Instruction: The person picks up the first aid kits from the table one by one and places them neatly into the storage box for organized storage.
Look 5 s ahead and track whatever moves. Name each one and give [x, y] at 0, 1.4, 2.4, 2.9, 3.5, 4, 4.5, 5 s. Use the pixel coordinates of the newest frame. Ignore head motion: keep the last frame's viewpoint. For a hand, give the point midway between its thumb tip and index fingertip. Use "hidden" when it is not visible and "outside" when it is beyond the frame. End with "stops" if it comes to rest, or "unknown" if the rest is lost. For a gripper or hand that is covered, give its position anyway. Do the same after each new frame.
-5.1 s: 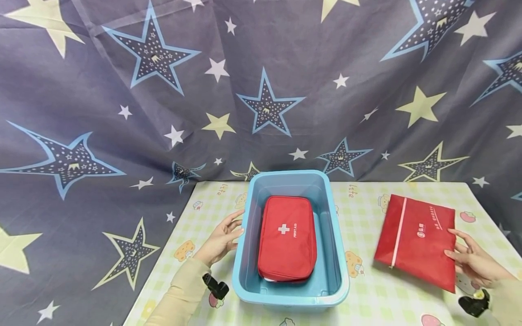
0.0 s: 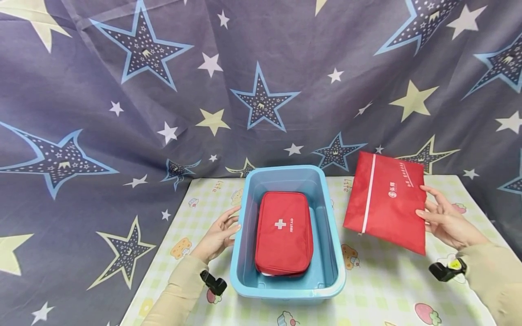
flat red pouch with white zipper: [388, 200] [369, 189] [358, 185] [349, 182] [337, 179] [323, 179] [309, 184] [299, 187]
right hand: [409, 198] [391, 186] [378, 182] [371, 179] [358, 175] [345, 173] [328, 177] [319, 180]

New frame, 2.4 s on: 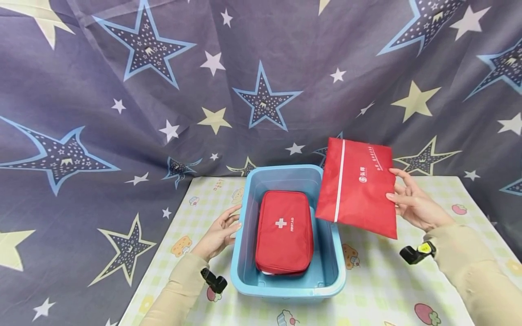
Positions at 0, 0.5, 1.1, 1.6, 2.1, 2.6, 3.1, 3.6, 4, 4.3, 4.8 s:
flat red pouch with white zipper: [359, 185] [350, 182] [338, 179] [325, 178] [310, 183] [300, 187] [289, 187] [278, 194] [278, 201] [278, 205] [278, 212]
right hand: [379, 182] [372, 179] [360, 175] [346, 173] [330, 177] [320, 180] [310, 180] [299, 186] [297, 192] [295, 194] [291, 198]

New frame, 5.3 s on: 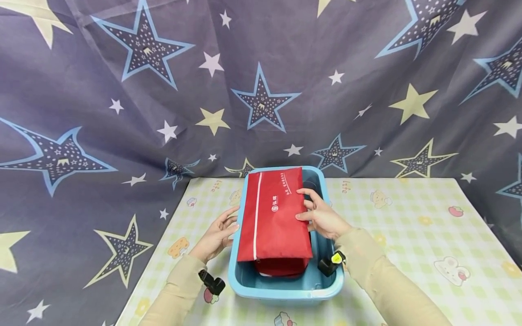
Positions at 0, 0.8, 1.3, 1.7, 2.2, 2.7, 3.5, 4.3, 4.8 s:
flat red pouch with white zipper: [275, 213] [278, 215] [278, 221] [278, 223] [276, 226] [277, 227] [277, 226] [286, 234] [286, 234]
right hand: [289, 201] [291, 201] [286, 204] [283, 208] [282, 211] [281, 213] [285, 208] [298, 200] [307, 200]

